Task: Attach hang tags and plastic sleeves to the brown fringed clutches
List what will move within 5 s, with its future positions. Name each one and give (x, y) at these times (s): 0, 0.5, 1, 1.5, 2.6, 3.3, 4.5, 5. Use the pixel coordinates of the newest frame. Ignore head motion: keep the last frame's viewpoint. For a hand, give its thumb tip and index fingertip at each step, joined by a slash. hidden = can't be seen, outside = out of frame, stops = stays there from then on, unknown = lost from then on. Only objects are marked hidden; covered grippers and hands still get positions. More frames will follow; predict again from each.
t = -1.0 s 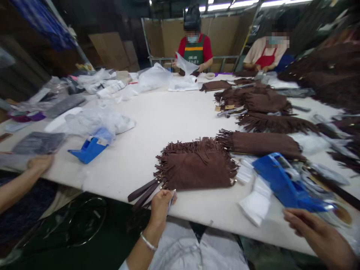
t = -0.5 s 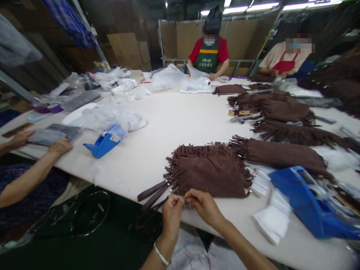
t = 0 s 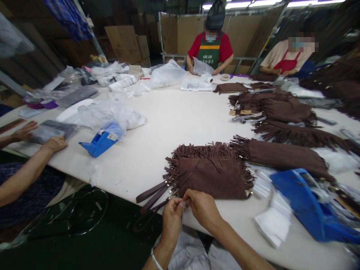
clear plastic strap sleeve: (183, 209) (182, 210) (184, 212) (185, 215) (191, 210) (192, 215) (198, 219) (194, 222)
left hand: (184, 202)/(185, 203) (184, 199)/(184, 203) (187, 200)/(186, 203) (186, 201)/(185, 204) (191, 204)/(189, 209) (190, 205)/(187, 211) (194, 207)/(190, 218) (196, 210)/(194, 213)
right hand: (191, 200)/(186, 200) (192, 200)/(187, 192) (195, 201)/(190, 194) (192, 201)/(189, 205) (192, 214)/(188, 205) (192, 212)/(188, 208) (196, 213)/(191, 207) (192, 218)/(188, 209)

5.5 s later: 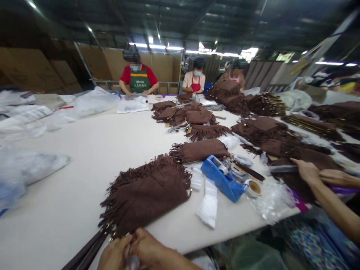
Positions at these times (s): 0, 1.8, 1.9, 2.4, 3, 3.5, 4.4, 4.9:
clear plastic strap sleeve: (133, 261) (132, 249) stops
clear plastic strap sleeve: hidden hidden hidden (205, 186) (211, 220) outside outside outside
right hand: (122, 251)/(126, 241) (204, 179)/(206, 184) (207, 179)/(208, 182) (211, 178)/(212, 185) (213, 211)/(210, 213) outside outside outside

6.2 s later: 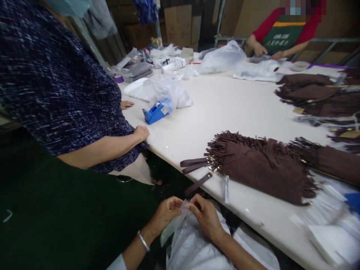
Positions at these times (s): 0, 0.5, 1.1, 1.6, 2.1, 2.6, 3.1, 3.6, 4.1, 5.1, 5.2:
brown fringed clutch: (263, 171) (263, 171) (263, 171) (263, 171) (263, 171) (263, 171) (263, 171) (263, 171) (263, 176) (258, 179) (258, 179)
clear plastic strap sleeve: (173, 224) (175, 209) (180, 207) (185, 206) (189, 204) (190, 206) (194, 203) (192, 203) (195, 205) (210, 200) (212, 201)
left hand: (183, 211)/(183, 205) (175, 204)/(174, 211) (181, 203)/(182, 207) (183, 202)/(184, 207) (186, 204)/(189, 201) (188, 199)/(190, 202) (198, 199)/(198, 198) (194, 200)/(191, 200) (196, 203)/(194, 205) (216, 197)/(212, 198) (215, 198)/(211, 197)
right hand: (188, 204)/(192, 209) (190, 186)/(192, 192) (195, 190)/(197, 196) (197, 190)/(199, 197) (200, 189)/(201, 196) (201, 190)/(204, 197) (203, 191)/(205, 199) (205, 185)/(204, 193) (214, 191)/(210, 194) (220, 199)/(212, 201) (223, 204)/(217, 204)

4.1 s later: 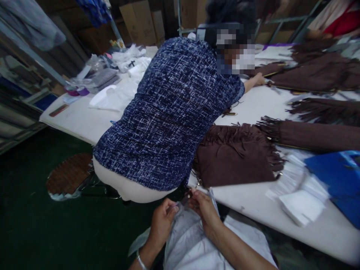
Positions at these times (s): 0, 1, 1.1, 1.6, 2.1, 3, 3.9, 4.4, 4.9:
clear plastic strap sleeve: (177, 210) (190, 201) (192, 201) (194, 196) (197, 191) (196, 193) (199, 193) stops
left hand: (178, 208)/(177, 209) (194, 197)/(192, 198) (194, 197)/(191, 197) (197, 193)/(195, 193) (201, 191)/(199, 191) (197, 187)/(195, 191) (202, 184)/(199, 189) stops
right hand: (192, 190)/(191, 194) (198, 198)/(193, 200) (201, 202)/(198, 202) (205, 187)/(199, 185) (202, 185)/(202, 185) (204, 188)/(200, 186) (207, 188)/(203, 187) stops

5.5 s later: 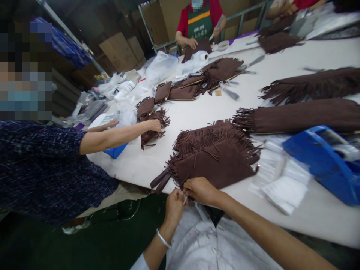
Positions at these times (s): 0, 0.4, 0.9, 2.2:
clear plastic strap sleeve: (184, 200) (184, 200) (184, 201) (178, 214)
left hand: (183, 193)/(184, 198) (183, 193)/(184, 198) (183, 192)/(184, 198) (181, 203)/(181, 204)

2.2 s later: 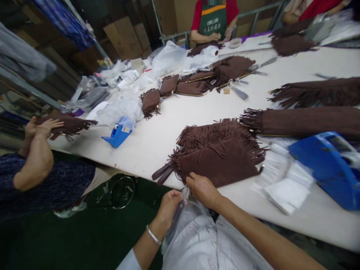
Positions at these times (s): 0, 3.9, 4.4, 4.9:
clear plastic strap sleeve: (180, 206) hidden hidden (173, 215)
right hand: (192, 186)/(190, 186) outside outside (249, 204)/(242, 199)

